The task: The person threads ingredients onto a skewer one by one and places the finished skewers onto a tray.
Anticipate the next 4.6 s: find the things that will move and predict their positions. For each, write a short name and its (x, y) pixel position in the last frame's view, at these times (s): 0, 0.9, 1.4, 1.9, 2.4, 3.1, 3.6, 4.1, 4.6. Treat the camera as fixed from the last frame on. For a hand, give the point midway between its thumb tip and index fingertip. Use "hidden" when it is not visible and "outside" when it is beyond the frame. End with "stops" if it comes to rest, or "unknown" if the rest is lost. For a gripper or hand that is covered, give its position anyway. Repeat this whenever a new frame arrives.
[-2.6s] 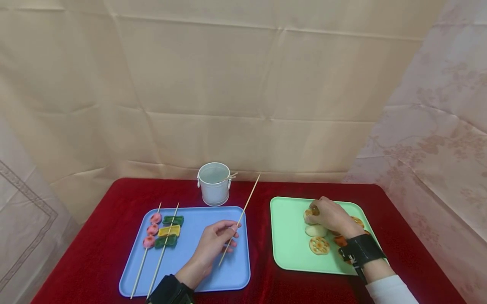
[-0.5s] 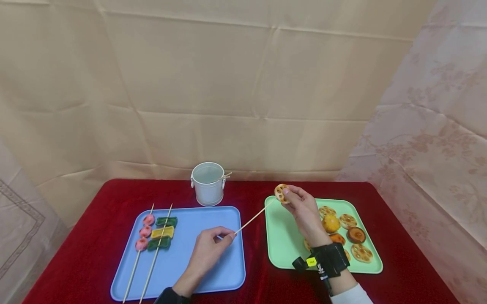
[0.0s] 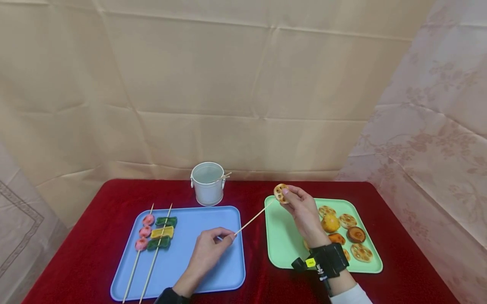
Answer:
wooden skewer: (243, 226) (246, 228) (250, 225) (250, 223) (250, 218) (241, 217) (231, 219) stops
lotus root slice: (282, 193) (270, 197) (267, 199) (263, 202) (253, 211) (242, 215) (233, 216) stops
left hand: (236, 236) (245, 233) (248, 232) (249, 229) (251, 225) (240, 225) (230, 226) stops
right hand: (285, 188) (273, 193) (269, 197) (264, 201) (254, 207) (266, 207) (300, 215) (305, 225) (306, 228)

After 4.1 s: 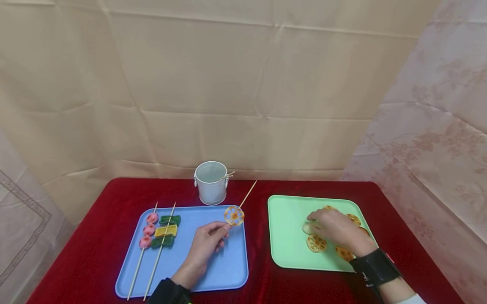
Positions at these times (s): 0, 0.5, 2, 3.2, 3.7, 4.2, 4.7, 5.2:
wooden skewer: (232, 219) (232, 220) (237, 223) (246, 227) (245, 227) (246, 227) (246, 227) (249, 221)
lotus root slice: (234, 216) (234, 218) (237, 220) (245, 228) (245, 228) (245, 228) (246, 228) (251, 218)
pale onion wedge: (311, 227) (311, 226) (275, 191) (278, 186) (278, 185) (278, 185) (276, 188) (273, 188)
left hand: (231, 227) (231, 228) (234, 231) (240, 238) (241, 238) (241, 238) (241, 237) (245, 229)
right hand: (308, 225) (309, 227) (276, 189) (278, 186) (278, 185) (278, 185) (276, 187) (275, 188)

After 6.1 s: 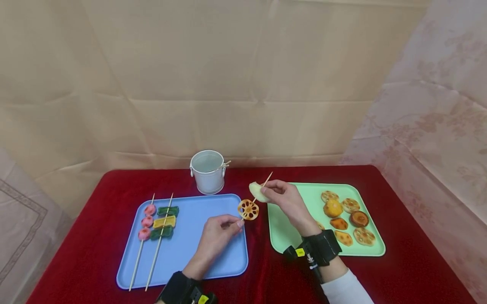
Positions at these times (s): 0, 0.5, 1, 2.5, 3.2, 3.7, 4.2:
wooden skewer: (247, 211) (246, 212) (246, 213) (234, 213) stops
lotus root slice: (248, 209) (248, 210) (247, 210) (236, 208) stops
pale onion wedge: (258, 192) (256, 196) (257, 196) (244, 195) stops
lotus root slice: hidden hidden hidden (313, 228) (314, 228) (306, 211) (291, 189)
left hand: (243, 222) (243, 223) (243, 224) (231, 222) stops
right hand: (262, 188) (259, 193) (262, 190) (307, 226) (311, 231) (301, 211) (286, 189)

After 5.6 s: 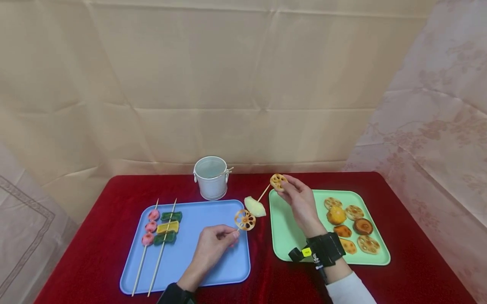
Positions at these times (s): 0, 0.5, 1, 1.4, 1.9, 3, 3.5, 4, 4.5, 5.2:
lotus root slice: (279, 182) (276, 180) (273, 184) (270, 188) (265, 194) stops
right hand: (283, 179) (283, 177) (279, 180) (276, 183) (270, 188) (252, 206) (262, 196) (254, 201) (253, 203) (261, 196)

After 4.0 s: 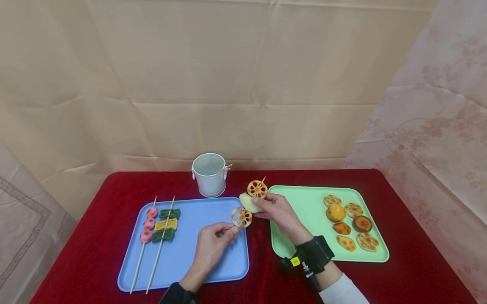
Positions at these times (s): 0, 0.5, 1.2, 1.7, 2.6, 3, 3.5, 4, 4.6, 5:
wooden skewer: (240, 220) (241, 219) (242, 221) (240, 222) (219, 229) (196, 235) (186, 238) (185, 240) hidden hidden
lotus root slice: (241, 217) (243, 216) (243, 218) (241, 219) (221, 225) (198, 230) (188, 233) (187, 235) (184, 235) (182, 235)
pale onion wedge: (250, 203) (250, 202) (252, 204) (250, 205) (229, 211) (204, 215) (191, 219) (190, 221) (187, 220) (185, 220)
lotus root slice: (257, 189) (259, 189) (261, 190) (257, 192) (235, 196) (208, 201) (194, 206) (193, 208) (197, 207) hidden
left hand: (238, 228) (239, 229) (239, 228) (239, 230) (220, 239) (198, 245) (188, 247) (187, 251) (212, 199) (222, 182)
right hand: (253, 198) (252, 200) (260, 194) (257, 197) (253, 199) (254, 198) (254, 199) (255, 197) (259, 194) (260, 191)

